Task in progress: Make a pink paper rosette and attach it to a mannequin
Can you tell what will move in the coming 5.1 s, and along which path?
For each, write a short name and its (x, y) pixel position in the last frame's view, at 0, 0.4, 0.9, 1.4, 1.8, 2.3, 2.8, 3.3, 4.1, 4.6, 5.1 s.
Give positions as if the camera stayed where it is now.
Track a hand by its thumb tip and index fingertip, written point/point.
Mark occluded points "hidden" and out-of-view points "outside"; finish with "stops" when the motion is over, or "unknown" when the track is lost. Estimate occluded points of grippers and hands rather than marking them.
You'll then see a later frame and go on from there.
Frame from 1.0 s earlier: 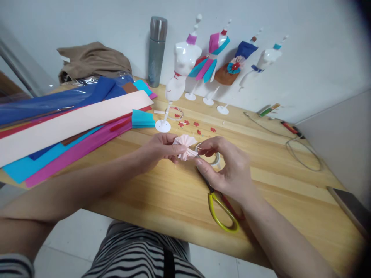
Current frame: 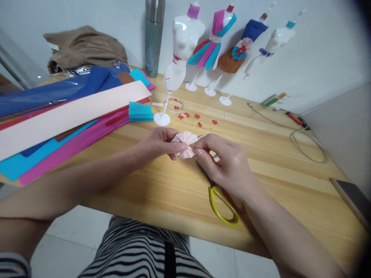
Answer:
pink pleated paper rosette: (185, 144) (186, 150) (185, 156) (184, 157) (184, 154) (184, 151) (185, 151) (183, 151) (179, 161) (180, 162) (179, 157)
left hand: (192, 150)/(187, 151) (193, 153)/(187, 158) (191, 159)/(186, 161) (189, 161)/(184, 162) (189, 160)/(183, 160) (190, 157)/(183, 158) (188, 154)/(185, 158) (187, 146)/(185, 157) (186, 153)/(179, 159) (187, 158)/(177, 161) (189, 151)/(177, 159)
right hand: (196, 149)/(196, 157) (196, 148)/(199, 155) (194, 152)/(195, 158) (194, 155)/(196, 159) (193, 157)/(199, 159) (191, 156)/(196, 161) (192, 154)/(195, 161) (193, 155)/(190, 161) unknown

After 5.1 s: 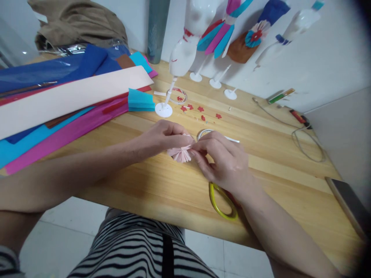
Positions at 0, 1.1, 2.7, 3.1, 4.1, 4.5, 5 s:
pink pleated paper rosette: (181, 151) (182, 141) (177, 148) (176, 148) (177, 145) stops
small red flower embellishment: (180, 99) (180, 99) hidden hidden (184, 130) (185, 138) (187, 137)
left hand: (194, 144)/(180, 152) (189, 137)/(186, 139) (180, 140)/(185, 140) (180, 142)/(183, 145) (179, 127)/(180, 138) (184, 140)/(183, 146) (185, 142)/(185, 144)
right hand: (191, 149)/(194, 157) (193, 143)/(196, 151) (178, 96)/(178, 98) (172, 97)/(174, 96) (188, 131)/(190, 137) (189, 138)/(185, 145) (184, 144)/(185, 141)

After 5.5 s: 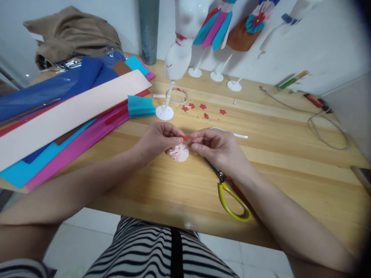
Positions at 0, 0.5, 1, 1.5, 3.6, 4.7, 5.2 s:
pink pleated paper rosette: (179, 152) (179, 152) (179, 152) (179, 152) (188, 143) (189, 145) (190, 147)
small red flower embellishment: (185, 139) (188, 143) (189, 146) (189, 147) (200, 142) (191, 148) (191, 149)
left hand: (183, 141)/(184, 141) (186, 145)/(183, 142) (187, 150)/(187, 146) (182, 147)/(184, 153) (188, 149)/(184, 152) (192, 150)/(184, 154) (193, 150)/(184, 156)
right hand: (187, 148)/(189, 140) (185, 150)/(188, 147) (185, 149)/(193, 149) (189, 145)/(191, 149) (196, 145)/(200, 145) (189, 148)/(195, 150) (187, 151)/(192, 145)

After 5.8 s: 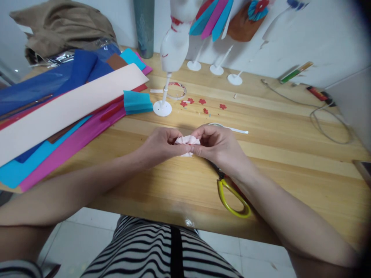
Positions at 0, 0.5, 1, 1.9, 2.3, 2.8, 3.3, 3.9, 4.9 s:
pink pleated paper rosette: (188, 144) (190, 138) (185, 139) (185, 145) (187, 152) (186, 152) (186, 151) (187, 151) (185, 144)
small red flower embellishment: (190, 146) (191, 141) (187, 139) (186, 147) (188, 153) (188, 154) (188, 152) (187, 152) (187, 146)
left hand: (196, 151)/(181, 153) (194, 138)/(191, 130) (192, 143)/(192, 142) (193, 150)/(183, 150) (191, 157)/(182, 156) (189, 157)/(181, 157) (191, 157)/(180, 155) (191, 157)/(182, 155) (192, 150)/(187, 149)
right hand: (180, 151)/(191, 144) (186, 142)/(196, 137) (188, 142)/(192, 137) (193, 144)/(199, 147) (191, 146)/(196, 149) (195, 144)/(196, 139) (188, 146)/(198, 149) (190, 149)/(199, 144) unknown

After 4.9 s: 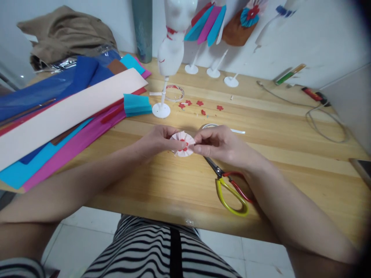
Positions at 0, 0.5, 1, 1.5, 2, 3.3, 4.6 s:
left hand: (189, 149)/(185, 149) (188, 142)/(185, 143) (189, 148)/(181, 150) (188, 134)/(185, 143) (186, 136)/(186, 143) (187, 138)/(185, 145) (188, 145)/(186, 146)

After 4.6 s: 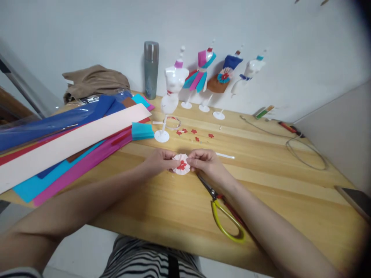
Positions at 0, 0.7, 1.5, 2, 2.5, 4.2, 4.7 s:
pink pleated paper rosette: (181, 164) (181, 158) (180, 158) (177, 153) (192, 156) (192, 162) (192, 161)
small red flower embellishment: (181, 164) (181, 159) (180, 159) (177, 153) (191, 156) (193, 163) (192, 161)
scissors with yellow and red handles: (217, 201) (217, 201) (217, 201) (220, 199) (236, 164) hidden (222, 177)
left hand: (184, 167)/(183, 168) (183, 158)/(183, 161) (183, 158)/(181, 161) (179, 151)/(178, 155) (194, 155)/(191, 160) (195, 161)/(193, 165) (195, 161)/(190, 164)
right hand: (184, 161)/(187, 165) (186, 162)/(189, 165) (194, 170)/(202, 171) (227, 207)/(217, 190) (231, 169)/(217, 160) unknown

